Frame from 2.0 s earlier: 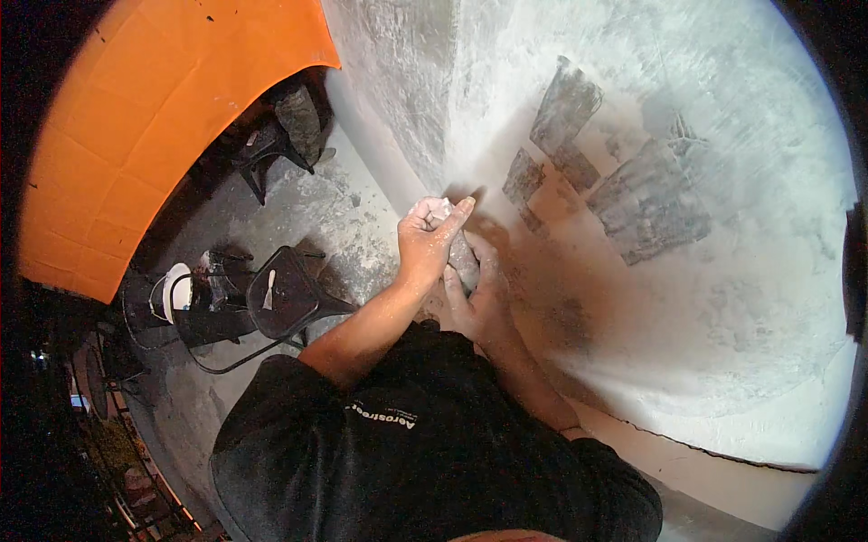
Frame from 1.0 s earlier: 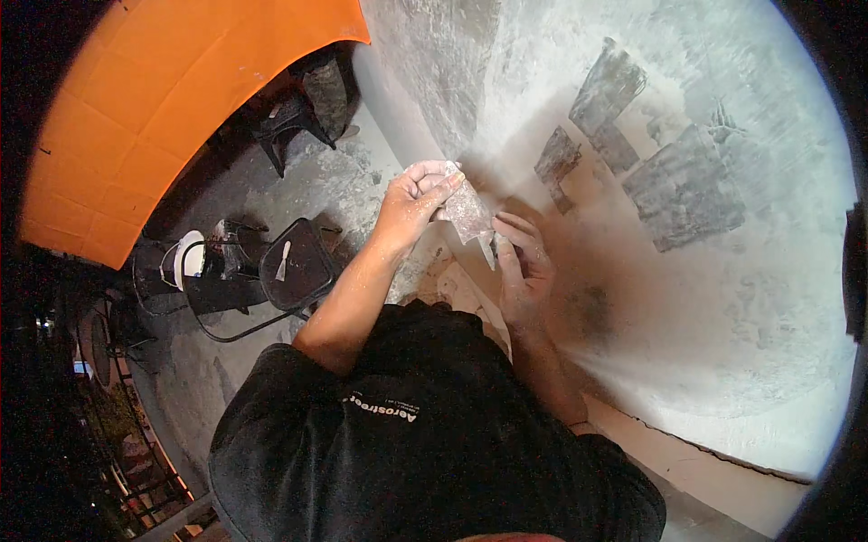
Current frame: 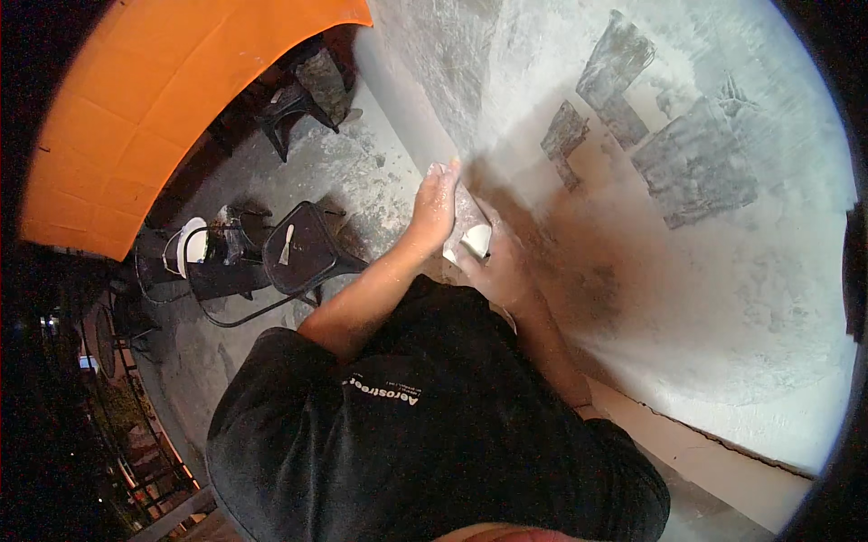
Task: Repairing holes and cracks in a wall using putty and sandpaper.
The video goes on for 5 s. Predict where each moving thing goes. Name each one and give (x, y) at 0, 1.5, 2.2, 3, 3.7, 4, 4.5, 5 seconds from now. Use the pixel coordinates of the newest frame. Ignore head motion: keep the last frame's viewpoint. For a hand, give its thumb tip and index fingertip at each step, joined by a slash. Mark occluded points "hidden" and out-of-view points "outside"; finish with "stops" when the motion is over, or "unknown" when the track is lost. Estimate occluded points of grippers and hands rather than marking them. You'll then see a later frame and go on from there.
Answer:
dusty sandpaper sheet: (465, 224) (491, 204) (498, 223) (484, 234) (474, 245) (481, 250) (482, 236) (479, 232)
left hand: (455, 163)/(461, 177) (452, 198)/(457, 202) (476, 237)/(456, 234) (468, 232)/(478, 208) (457, 237)/(464, 214) (468, 261)/(473, 235) (480, 257)/(479, 228) (481, 193)/(483, 191)
right hand: (465, 241)/(475, 208) (531, 226)/(529, 196) (536, 214)/(511, 200) (534, 211)/(495, 196) (511, 208)/(475, 201) (521, 202)/(478, 201) (496, 213)/(480, 201) (478, 230)/(478, 222)

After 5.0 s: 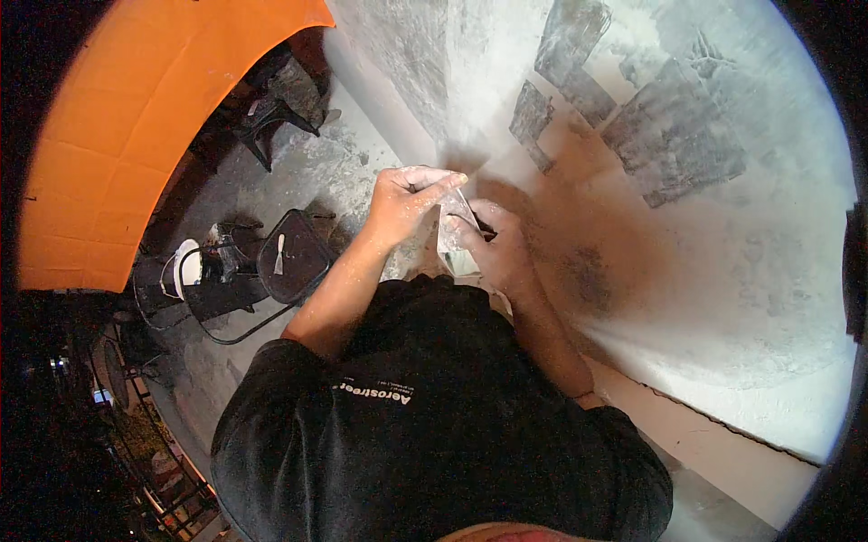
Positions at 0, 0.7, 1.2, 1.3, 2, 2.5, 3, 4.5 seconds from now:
dusty sandpaper sheet: (457, 225) (443, 227) (451, 212) (451, 212) (443, 213) (443, 199) (447, 197) (452, 230)
left hand: (454, 186)/(457, 184) (446, 168)/(444, 183) (465, 172)/(455, 171) (469, 171)/(452, 176) (445, 183)/(449, 180) (455, 190)/(445, 176) (462, 208)/(454, 168) (451, 167)/(445, 187)
right hand: (456, 224)/(456, 215) (453, 231)/(462, 215) (459, 226)/(470, 214) (460, 224)/(473, 216) (462, 223)/(467, 213) (467, 221)/(463, 220) (483, 215)/(476, 214) (471, 219)/(469, 226)

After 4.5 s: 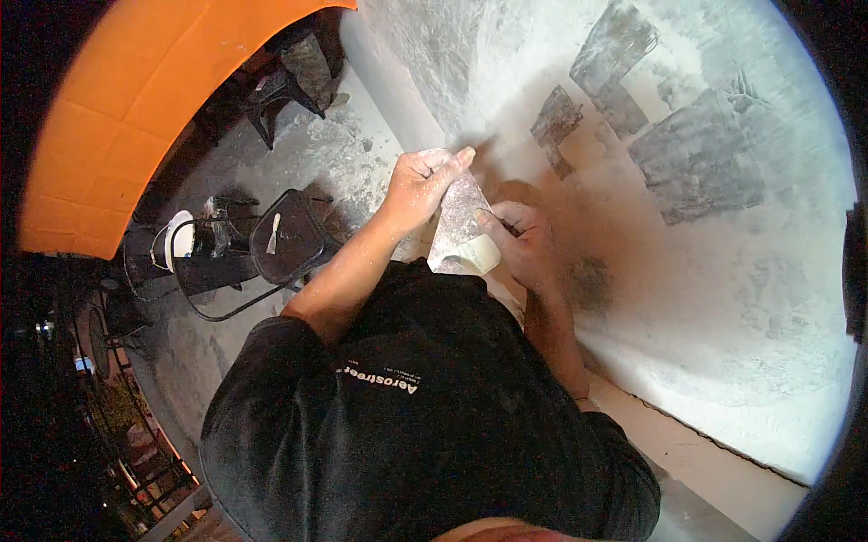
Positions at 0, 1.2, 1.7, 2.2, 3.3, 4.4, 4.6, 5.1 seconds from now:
dusty sandpaper sheet: (462, 226) (471, 200) (461, 202) (473, 203) (480, 197) (446, 213) (446, 216) (444, 204)
left hand: (468, 163)/(460, 182) (436, 222)/(441, 208) (430, 206)/(430, 173) (448, 212)/(452, 193) (454, 208)/(453, 210) (422, 210)/(427, 216) (426, 218)/(428, 217) (429, 208)/(426, 204)
right hand: (482, 217)/(479, 224) (483, 214)/(476, 206) (479, 222)/(464, 209) (477, 213)/(466, 216) (473, 210)/(491, 192) (469, 218)/(477, 214) (464, 223)/(472, 217) (461, 223)/(466, 208)

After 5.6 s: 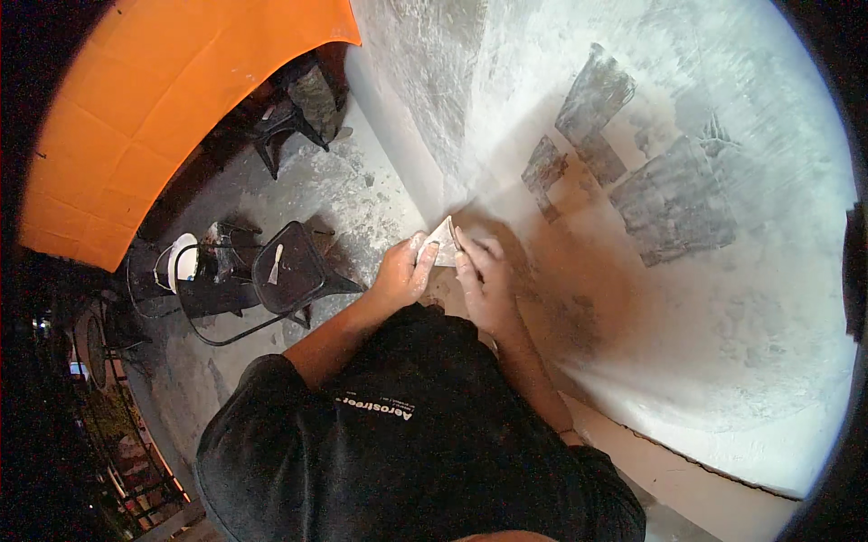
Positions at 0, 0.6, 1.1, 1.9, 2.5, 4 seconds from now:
dusty sandpaper sheet: (442, 244) (457, 250) (477, 261) (464, 234) (466, 235) (482, 258)
left hand: (437, 251)/(431, 249) (448, 258)/(448, 248) (450, 243)/(454, 238) (444, 200)/(449, 199) (449, 210)/(454, 201) (485, 249)/(495, 253)
right hand: (459, 261)/(461, 235) (468, 259)/(466, 247) (503, 250)/(499, 255) (479, 249)/(475, 238) (476, 253)/(476, 237) (508, 243)/(474, 220)

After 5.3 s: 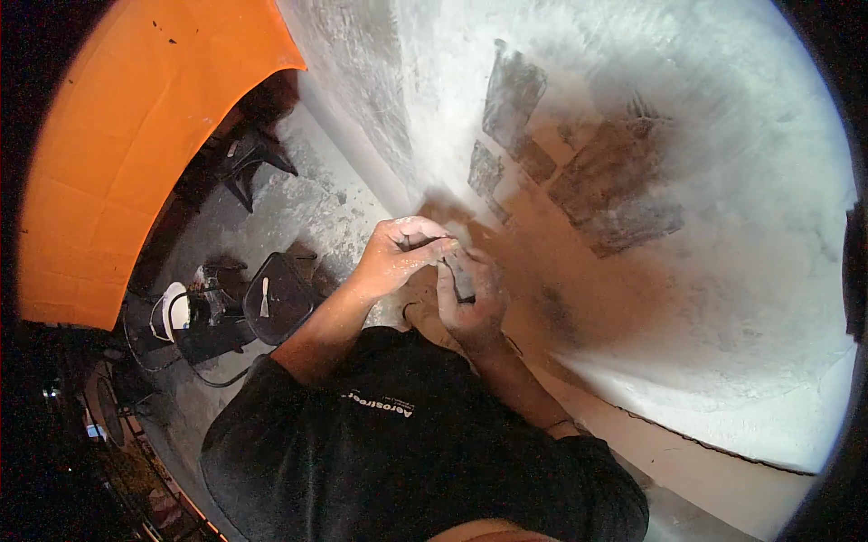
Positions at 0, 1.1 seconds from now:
dusty sandpaper sheet: (458, 274) (370, 314)
left hand: (447, 246)/(450, 244) (350, 288)/(353, 290)
right hand: (441, 276)/(458, 253) (363, 332)/(362, 307)

